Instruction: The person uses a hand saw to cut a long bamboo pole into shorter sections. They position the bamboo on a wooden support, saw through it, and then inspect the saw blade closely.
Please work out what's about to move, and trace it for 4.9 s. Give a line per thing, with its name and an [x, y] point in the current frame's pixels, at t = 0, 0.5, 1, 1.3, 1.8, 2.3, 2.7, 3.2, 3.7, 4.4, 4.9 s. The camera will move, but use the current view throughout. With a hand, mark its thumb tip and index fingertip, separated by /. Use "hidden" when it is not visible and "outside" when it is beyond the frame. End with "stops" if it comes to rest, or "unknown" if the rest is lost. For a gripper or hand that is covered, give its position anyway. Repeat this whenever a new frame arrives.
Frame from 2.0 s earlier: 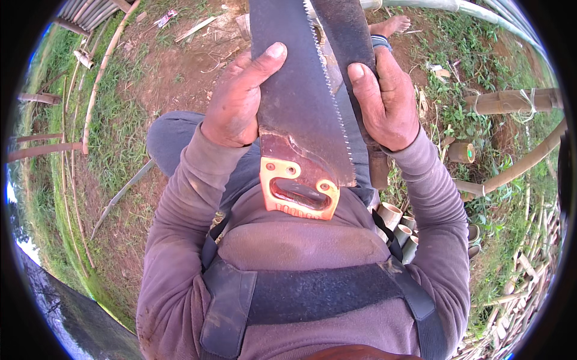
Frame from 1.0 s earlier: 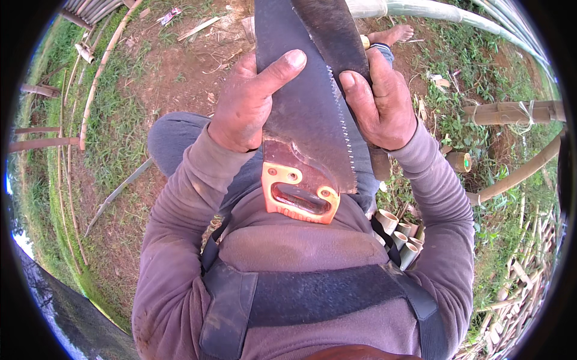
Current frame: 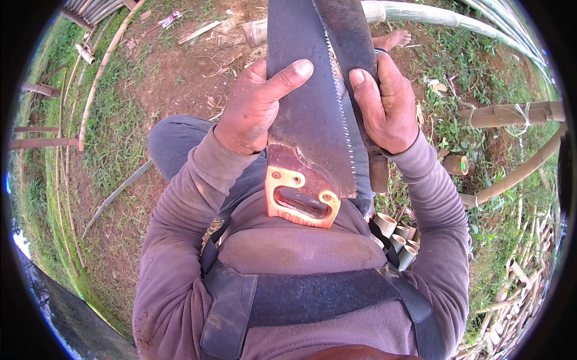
hand saw with orange handle: [308, 108] [307, 104] [302, 100] [303, 99] [306, 100] [304, 96] [307, 98] [310, 101] [321, 98] stops
machete with wooden handle: [357, 61] [354, 56] [345, 55] [343, 51] [348, 58] [361, 39] [347, 42] [350, 46] [364, 52] [366, 43] [364, 43]
left hand: [303, 65]/[317, 59] [305, 63]/[318, 56] [289, 46]/[311, 44] [295, 43]/[314, 39] [306, 49]/[315, 41] [302, 42]/[317, 39] [306, 47]/[321, 43] [311, 49]/[325, 44] [327, 45]/[336, 38] [319, 47]/[333, 43] [320, 48]/[334, 45]
right hand: [348, 74]/[367, 82] [346, 73]/[367, 78] [342, 78]/[351, 60] [343, 72]/[350, 52] [341, 71]/[355, 66] [353, 57]/[368, 54] [344, 66]/[358, 52] [345, 69]/[362, 57] [355, 62]/[370, 61] [356, 58]/[370, 53] [355, 61]/[372, 55]

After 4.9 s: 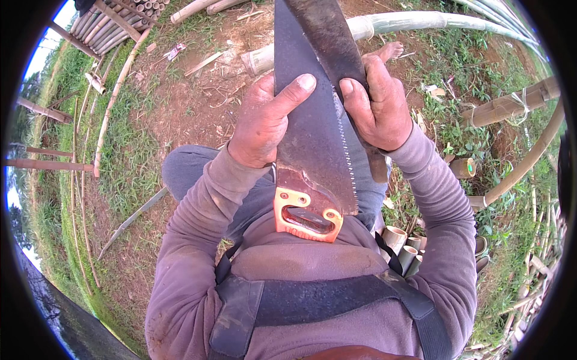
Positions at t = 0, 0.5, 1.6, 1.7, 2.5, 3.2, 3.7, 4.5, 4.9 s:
hand saw with orange handle: [312, 122] [315, 122] [309, 124] [310, 127] [309, 118] [300, 119] [301, 119] [297, 109] [299, 108]
machete with wooden handle: [345, 67] [346, 72] [344, 66] [344, 68] [341, 66] [334, 56] [331, 58] [330, 66] [336, 62]
left hand: [305, 78]/[319, 72] [314, 79]/[321, 68] [300, 77]/[314, 69] [301, 79]/[315, 70] [303, 73]/[311, 59] [286, 72]/[301, 61] [289, 76]/[304, 66] [284, 65]/[303, 55] [290, 67]/[307, 63]
right hand: [339, 85]/[354, 76] [339, 84]/[352, 80] [340, 82]/[351, 74] [340, 84]/[351, 75] [339, 78]/[340, 73] [331, 70]/[344, 69] [329, 76]/[341, 65] [327, 84]/[335, 72] [331, 78]/[344, 72]

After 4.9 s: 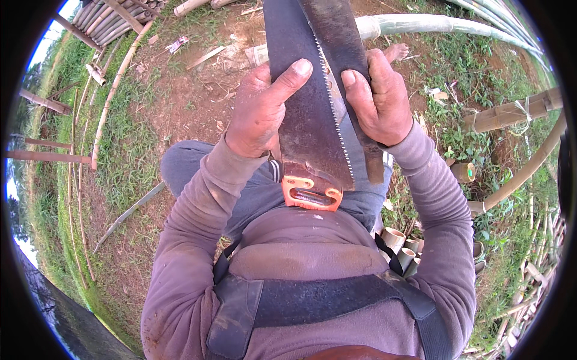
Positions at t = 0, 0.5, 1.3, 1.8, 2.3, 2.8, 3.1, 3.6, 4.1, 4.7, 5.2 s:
hand saw with orange handle: [308, 106] [313, 110] [319, 115] [316, 114] [321, 105] [323, 99] [324, 101] [321, 101] stops
machete with wooden handle: [348, 61] [344, 66] [352, 84] [351, 78] [355, 61] [361, 52] [359, 53] [363, 60] [359, 65] [365, 58] [363, 59]
left hand: [302, 63]/[319, 60] [309, 69]/[323, 62] [325, 85]/[336, 82] [314, 81]/[327, 78] [312, 61]/[329, 56] [315, 57]/[334, 53] [318, 56]/[332, 46] [324, 63]/[335, 48] [321, 68]/[335, 53] stops
right hand: [342, 77]/[356, 72] [340, 83]/[350, 73] [344, 97]/[358, 98] [346, 90]/[363, 89] [349, 77]/[359, 67] [354, 68]/[362, 54] [355, 69]/[361, 57] [351, 74]/[362, 64] [348, 79]/[356, 72] [355, 73]/[368, 69] [353, 73]/[369, 69]

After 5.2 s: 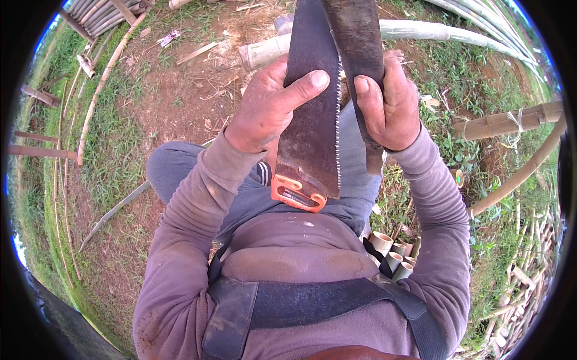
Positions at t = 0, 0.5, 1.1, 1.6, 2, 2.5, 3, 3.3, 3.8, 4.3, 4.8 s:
machete with wooden handle: [364, 66] [360, 67] [357, 81] [362, 72] [358, 66] [357, 67] [363, 72] [362, 79] [352, 77] [354, 67] [357, 67]
left hand: [322, 74]/[334, 56] [325, 75]/[337, 57] [323, 85]/[335, 68] [312, 71]/[329, 62] [311, 69]/[327, 58] [313, 71]/[328, 54] [318, 63]/[337, 50] [324, 72]/[338, 54] [317, 69]/[335, 59] [313, 68]/[330, 58] [317, 69]/[331, 56]
right hand: [353, 80]/[369, 77] [347, 84]/[364, 80] [346, 93]/[358, 94] [352, 90]/[366, 90] [349, 86]/[365, 88] [347, 86]/[365, 84] [352, 91]/[362, 75] [351, 98]/[361, 83] [347, 98]/[357, 87] [347, 85]/[359, 80] [348, 85]/[363, 78]

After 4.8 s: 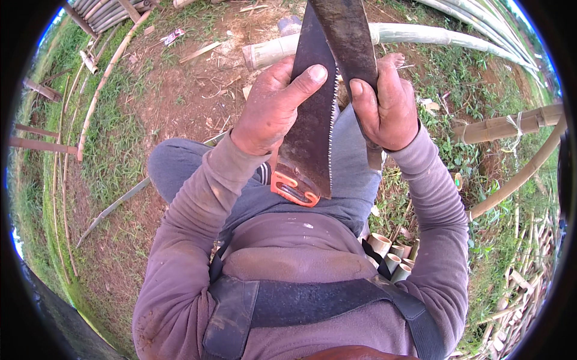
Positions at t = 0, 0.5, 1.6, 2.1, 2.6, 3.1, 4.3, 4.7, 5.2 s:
machete with wooden handle: [358, 67] [357, 77] [357, 70] [360, 80] [358, 70] [353, 66] [357, 61] [355, 58] [355, 64]
left hand: [319, 68]/[333, 56] [327, 83]/[338, 58] [316, 71]/[330, 58] [324, 79]/[334, 54] [314, 63]/[327, 51] [313, 63]/[327, 50] [314, 62]/[327, 43] [315, 62]/[329, 44] [318, 64]/[334, 42]
right hand: [348, 85]/[363, 78] [348, 97]/[361, 89] [348, 88]/[365, 84] [347, 95]/[361, 87] [346, 86]/[360, 80] [342, 84]/[357, 75] [347, 76]/[361, 70] [343, 74]/[360, 64] [340, 79]/[357, 71]

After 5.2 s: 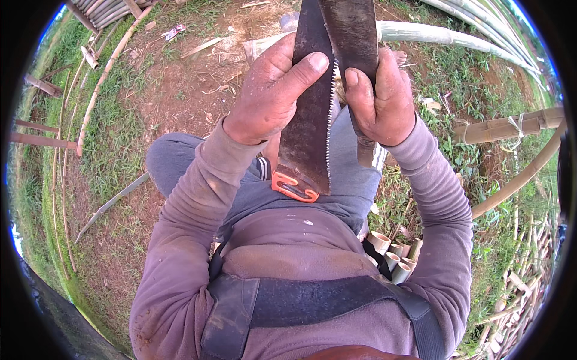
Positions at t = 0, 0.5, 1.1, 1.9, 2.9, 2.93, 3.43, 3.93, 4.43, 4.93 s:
hand saw with orange handle: [312, 103] [314, 105] [312, 99] [314, 99] [324, 111] [323, 109] [320, 96] [319, 95] [326, 100] [324, 99]
machete with wooden handle: [357, 58] [359, 68] [368, 54] [361, 52] [370, 69] [369, 69] [372, 50] [365, 47] [369, 57] [370, 49]
left hand: [320, 58]/[337, 36] [326, 63]/[340, 43] [318, 50]/[335, 31] [319, 47]/[337, 29] [331, 52]/[347, 44] [328, 51]/[344, 47] [325, 36]/[337, 38] [324, 33]/[342, 35] [328, 41]/[346, 41] [329, 38]/[348, 37]
right hand: [341, 73]/[359, 66] [347, 80]/[361, 69] [353, 70]/[367, 63] [349, 71]/[365, 57] [358, 85]/[368, 74] [358, 86]/[369, 75] [358, 66]/[372, 54] [351, 65]/[367, 49] [352, 70]/[367, 64] [356, 65]/[372, 55]

